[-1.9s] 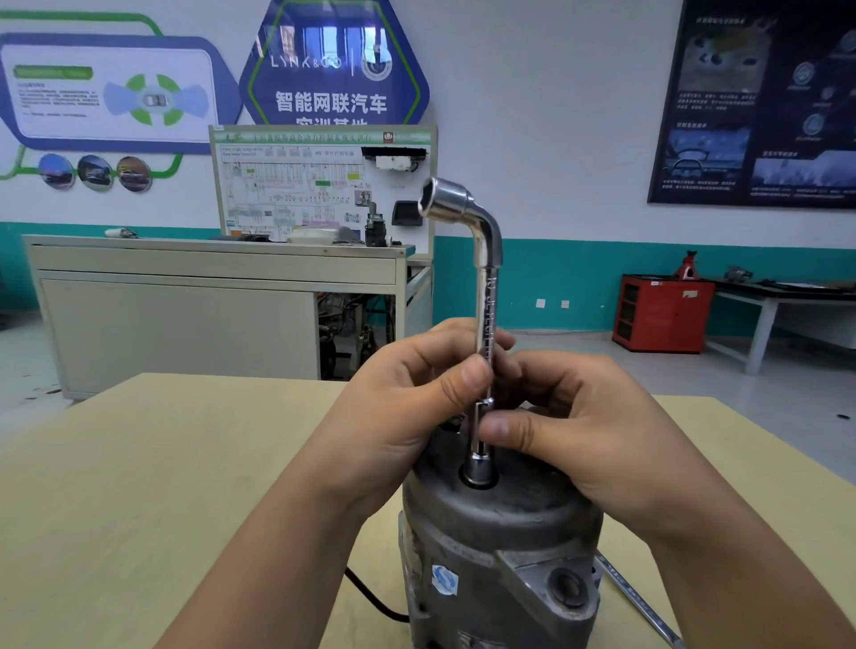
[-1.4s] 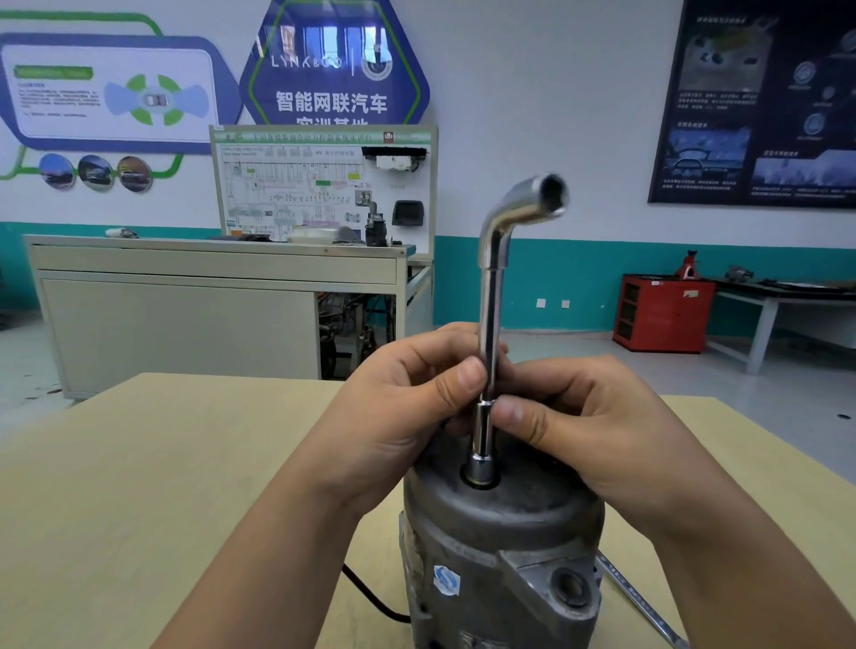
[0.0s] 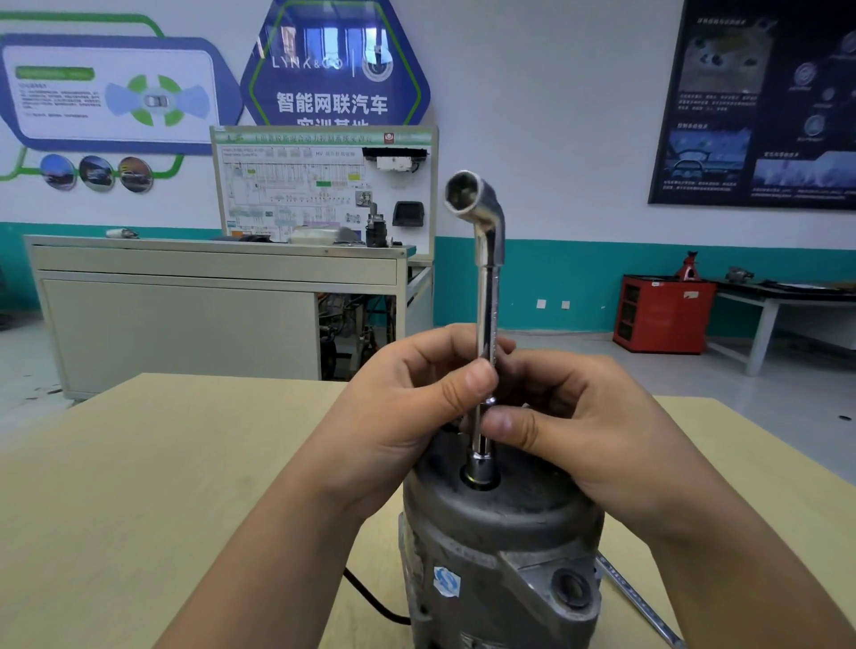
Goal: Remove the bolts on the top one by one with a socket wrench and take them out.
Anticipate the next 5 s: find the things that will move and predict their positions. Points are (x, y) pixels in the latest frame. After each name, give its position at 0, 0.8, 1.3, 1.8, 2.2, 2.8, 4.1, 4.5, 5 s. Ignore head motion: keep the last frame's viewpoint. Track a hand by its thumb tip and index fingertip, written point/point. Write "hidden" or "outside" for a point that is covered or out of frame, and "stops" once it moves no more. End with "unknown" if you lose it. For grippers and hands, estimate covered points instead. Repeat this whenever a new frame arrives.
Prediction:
left hand: (510, 373)/(522, 356) (511, 374)/(521, 370) (488, 358)/(531, 355) (518, 411)/(500, 367) (504, 355)/(527, 358) (512, 381)/(517, 355) (484, 350)/(523, 381) (527, 400)/(513, 376) (489, 357)/(537, 359)
right hand: (474, 429)/(447, 373) (466, 444)/(453, 395) (481, 413)/(444, 364) (468, 434)/(450, 386) (479, 414)/(441, 367) (466, 444)/(453, 385) (479, 427)/(446, 387) (457, 449)/(447, 395) (476, 424)/(441, 381)

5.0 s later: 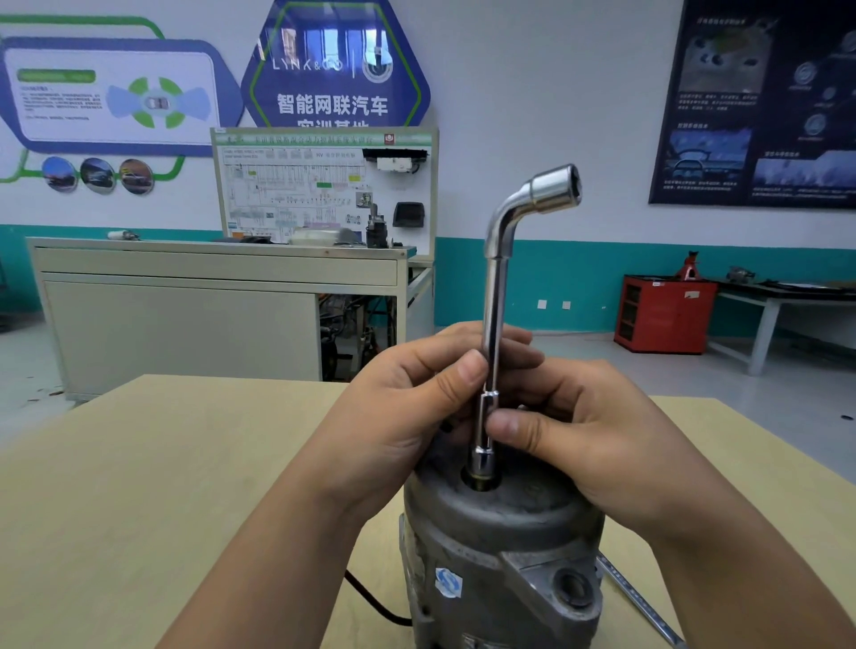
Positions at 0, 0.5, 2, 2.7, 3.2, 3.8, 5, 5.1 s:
L-shaped chrome socket wrench: (494, 313) (480, 314) (483, 311) (483, 311) (494, 309) (510, 313) (524, 284) (532, 284)
left hand: (489, 357)/(537, 359) (500, 387)/(498, 362) (487, 355)/(529, 366) (505, 391)/(514, 373) (547, 618)/(450, 412) outside/(447, 493) (537, 544)/(473, 442) (546, 541)/(471, 444)
right hand: (476, 424)/(441, 381) (466, 443)/(446, 387) (479, 408)/(441, 367) (472, 426)/(445, 398) (483, 404)/(460, 404) (494, 402)/(472, 398) (495, 327)/(494, 337) (499, 328)/(498, 337)

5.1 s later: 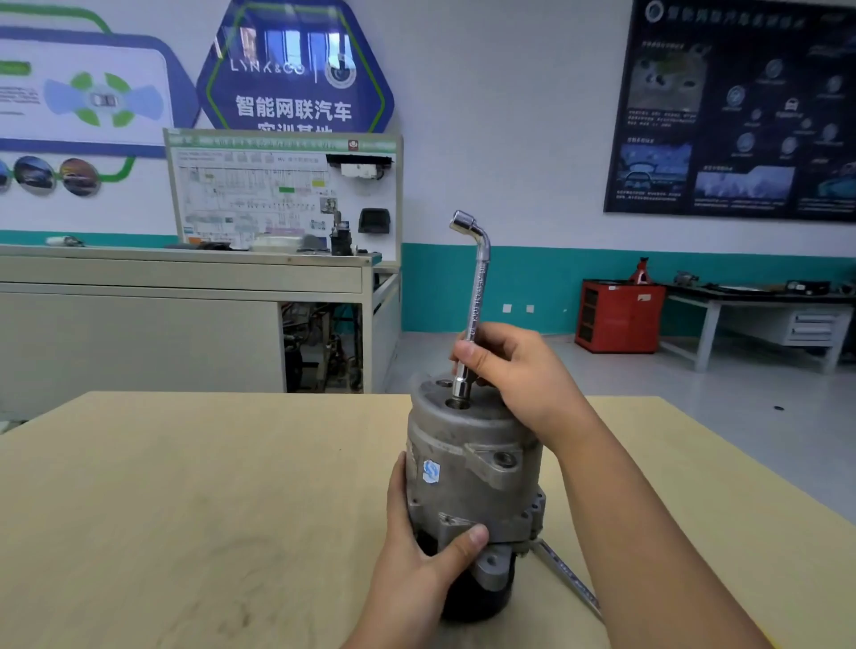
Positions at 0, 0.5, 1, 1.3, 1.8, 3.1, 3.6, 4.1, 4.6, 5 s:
L-shaped chrome socket wrench: (476, 300) (486, 306) (453, 309) (482, 299) (505, 295) (523, 293) (503, 309) (487, 317) (495, 315) (499, 317)
dark hex-head bolt: hidden hidden (440, 424) (440, 417) (429, 406) (310, 523) (327, 512) hidden hidden hidden
left hand: (493, 540)/(425, 452) (432, 376)/(461, 374) (432, 416)/(444, 414) (430, 418)/(450, 411) (426, 393)/(438, 391) (326, 494)/(295, 502) (409, 346)/(420, 360) (474, 351)/(499, 341) (489, 395)/(516, 359) (495, 389)/(510, 387)
right hand: (447, 341)/(446, 350) (462, 350)/(448, 348) (441, 362)/(423, 354) (452, 349)/(438, 342) (463, 342)/(450, 335) (492, 343)/(484, 340) (480, 362)/(479, 359) (465, 372)/(469, 361) (483, 371)/(474, 352) (484, 354)/(496, 340)

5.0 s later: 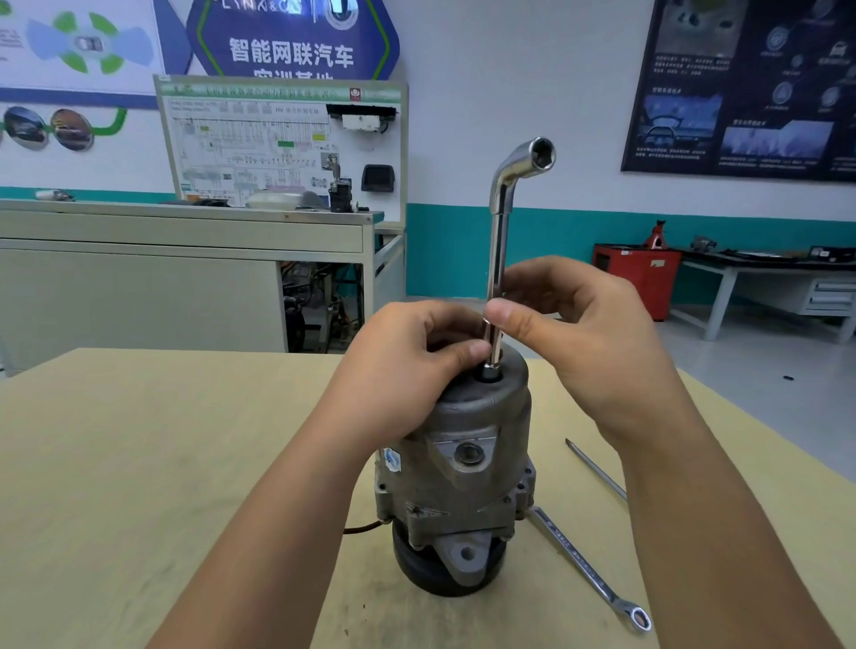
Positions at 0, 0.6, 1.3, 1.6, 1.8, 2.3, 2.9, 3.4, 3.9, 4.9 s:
L-shaped chrome socket wrench: (498, 257) (494, 258) (493, 254) (490, 252) (488, 253) (487, 251) (480, 253) (488, 256) stops
left hand: (491, 344)/(507, 341) (490, 342)/(514, 336) (494, 344)/(490, 344) (485, 350)/(477, 342) (492, 352)/(474, 344) (496, 349)/(476, 324) (505, 349)/(478, 322) (487, 354)/(489, 323) (508, 356)/(489, 308) (495, 359)/(495, 296)
right hand: (478, 302)/(492, 283) (480, 295)/(478, 272) (479, 312)/(485, 290) (480, 311)/(488, 288) (487, 306)/(492, 290) (475, 320)/(489, 300) (464, 324)/(480, 299) (481, 318)/(485, 297) (483, 324)/(482, 299) (486, 324)/(480, 293)

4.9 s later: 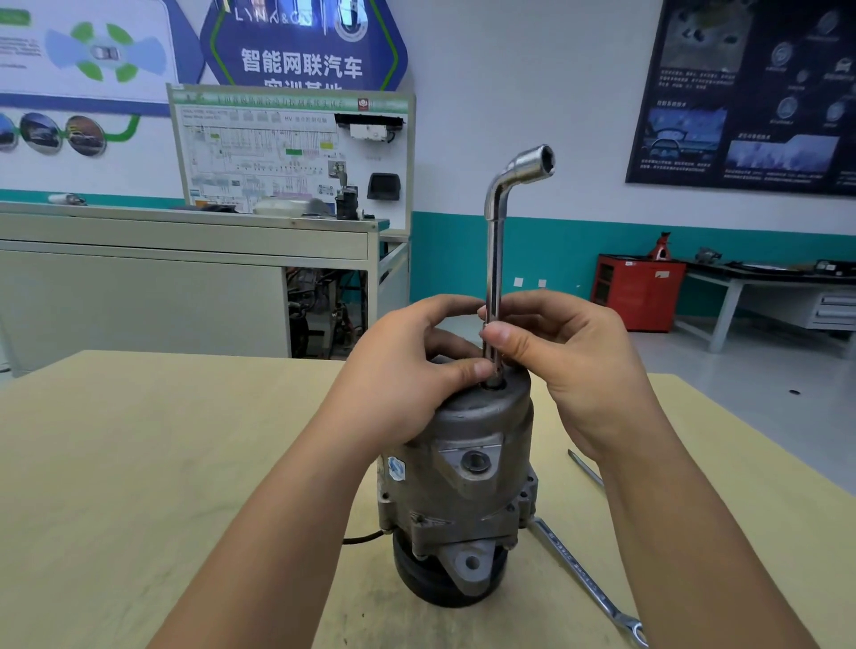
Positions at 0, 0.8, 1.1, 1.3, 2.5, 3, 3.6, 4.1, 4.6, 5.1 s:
right hand: (490, 333)/(484, 302) (482, 325)/(483, 299) (488, 325)/(483, 296) (474, 333)/(473, 308) (470, 340)/(475, 312) (487, 330)/(481, 301) (480, 331)/(481, 305) (473, 333)/(474, 304) (485, 327)/(483, 303) (486, 322)/(479, 302)

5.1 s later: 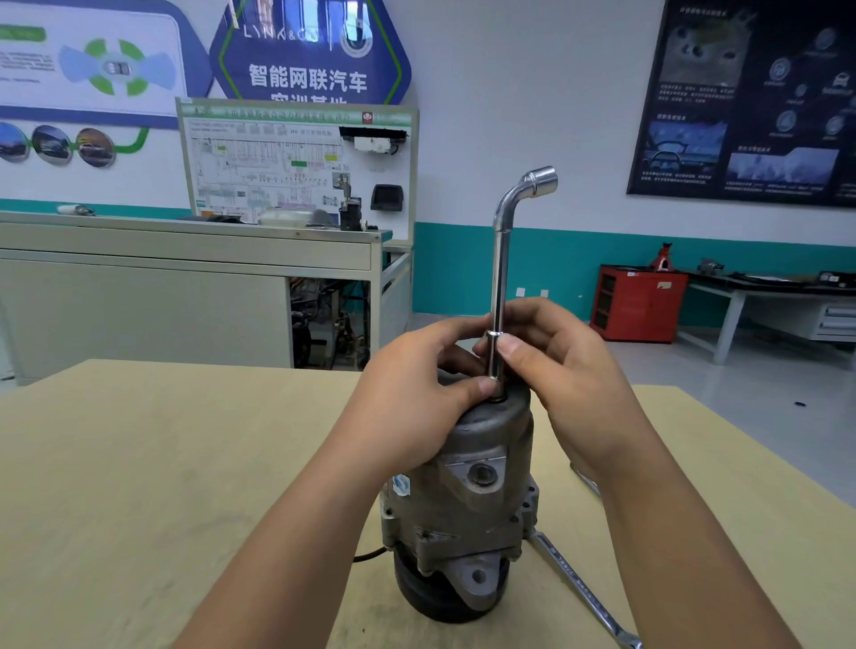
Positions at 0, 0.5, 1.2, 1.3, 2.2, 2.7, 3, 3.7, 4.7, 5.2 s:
left hand: (498, 380)/(503, 312) (486, 371)/(503, 320) (508, 372)/(509, 317) (509, 375)/(510, 323) (503, 370)/(505, 367) (489, 371)/(511, 371) (495, 368)/(506, 364) (503, 371)/(511, 365) (503, 364)/(509, 370) (493, 361)/(515, 354)
right hand: (488, 337)/(480, 318) (475, 346)/(488, 319) (474, 346)/(483, 317) (478, 345)/(486, 318) (472, 343)/(478, 316) (484, 337)/(483, 303) (469, 343)/(473, 297) (485, 336)/(488, 305) (483, 337)/(489, 306) (479, 339)/(478, 303)

